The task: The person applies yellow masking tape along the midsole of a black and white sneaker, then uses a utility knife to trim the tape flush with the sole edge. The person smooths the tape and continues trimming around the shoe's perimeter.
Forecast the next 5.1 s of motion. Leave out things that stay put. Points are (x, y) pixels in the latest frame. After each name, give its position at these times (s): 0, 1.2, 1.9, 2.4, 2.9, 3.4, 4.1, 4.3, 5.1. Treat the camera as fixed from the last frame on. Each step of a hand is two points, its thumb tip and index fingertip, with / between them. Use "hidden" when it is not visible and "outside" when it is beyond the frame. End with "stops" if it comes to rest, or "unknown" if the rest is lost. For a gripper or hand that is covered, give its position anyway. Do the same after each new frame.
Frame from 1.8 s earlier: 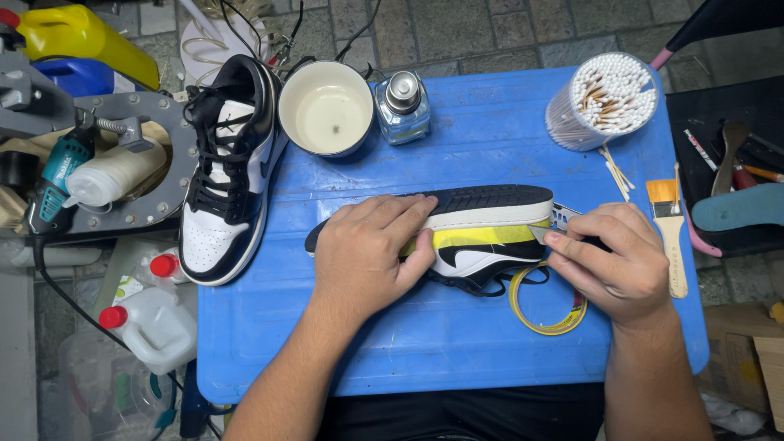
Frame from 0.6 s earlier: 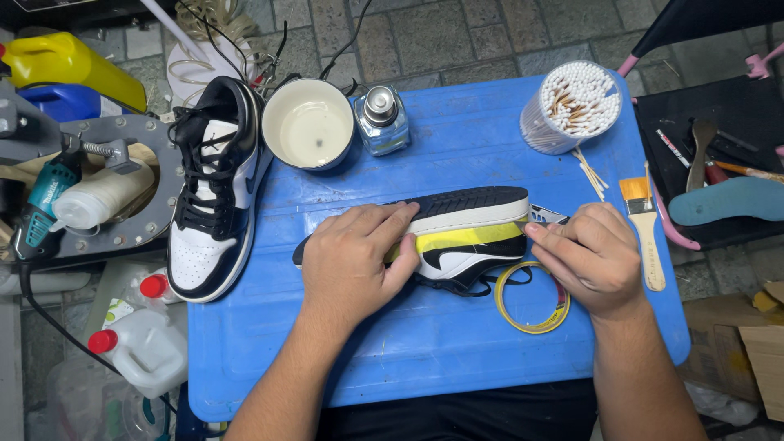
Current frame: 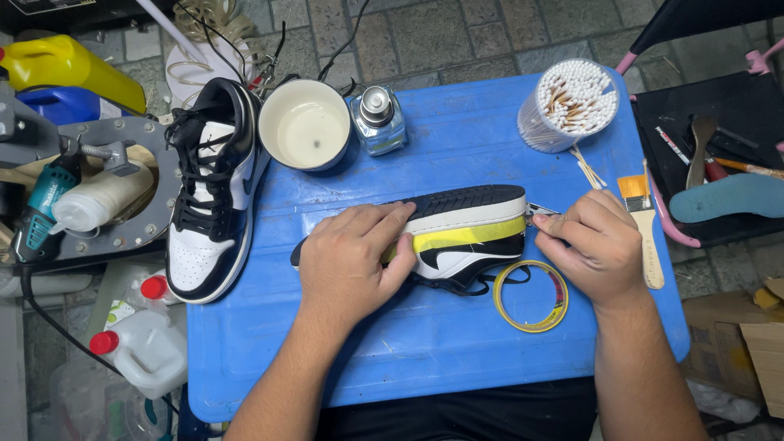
black and white sneaker with yellow tape: (420, 236) (416, 237) (419, 233) (413, 231) (402, 228) stops
loose utility knife blade: (530, 219) (535, 202) (537, 197) (418, 226) (364, 238) (366, 237) (378, 231) stops
left hand: (404, 236)/(409, 209) (359, 219)/(366, 200) (385, 262)/(384, 198) (379, 252)/(359, 197) stops
right hand: (535, 223)/(544, 226) (549, 210)/(553, 208) (554, 200)/(560, 202) (438, 228)/(427, 214) (378, 252)/(368, 242) (377, 256)/(369, 243) (386, 250)/(387, 241) (392, 248)/(392, 238) (395, 243)/(390, 233)

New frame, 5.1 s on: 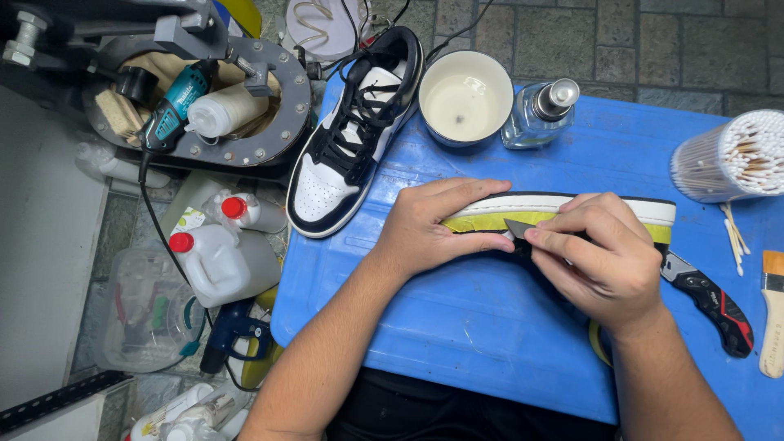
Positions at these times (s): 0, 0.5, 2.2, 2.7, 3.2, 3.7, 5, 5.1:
black and white sneaker with yellow tape: (545, 224) (546, 224) hidden (541, 231) (541, 232) (541, 233) (545, 241) (548, 241)
loose utility knife blade: (518, 228) (520, 222) (520, 216) (524, 215) (524, 218) (520, 222) (555, 199) (553, 201)
right hand: (527, 243)/(535, 232) (527, 235)/(536, 227) (538, 213)/(542, 209) (540, 213)/(542, 210) (538, 216)/(543, 213) (537, 220)/(540, 217) (572, 202)/(578, 197) (569, 205)/(574, 197)

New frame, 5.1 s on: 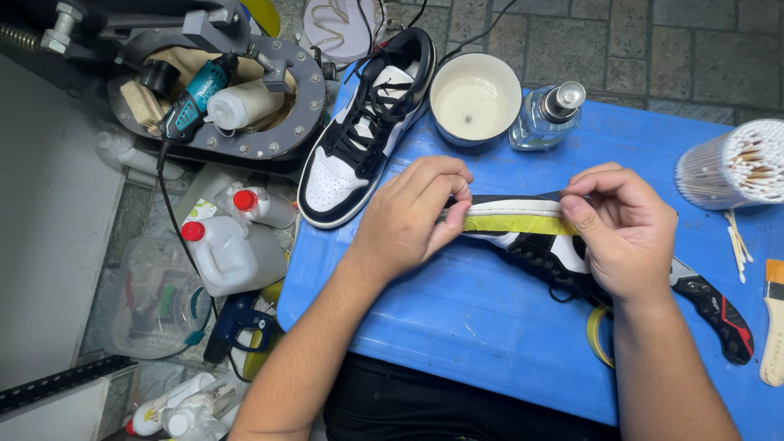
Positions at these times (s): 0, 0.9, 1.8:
loose utility knife blade: (552, 196) (515, 218) (520, 216)
left hand: (467, 207)/(460, 195) (484, 229)/(479, 204) (496, 224)/(493, 208)
right hand: (568, 200)/(573, 193) (530, 222)/(535, 214) (534, 219)/(542, 213)

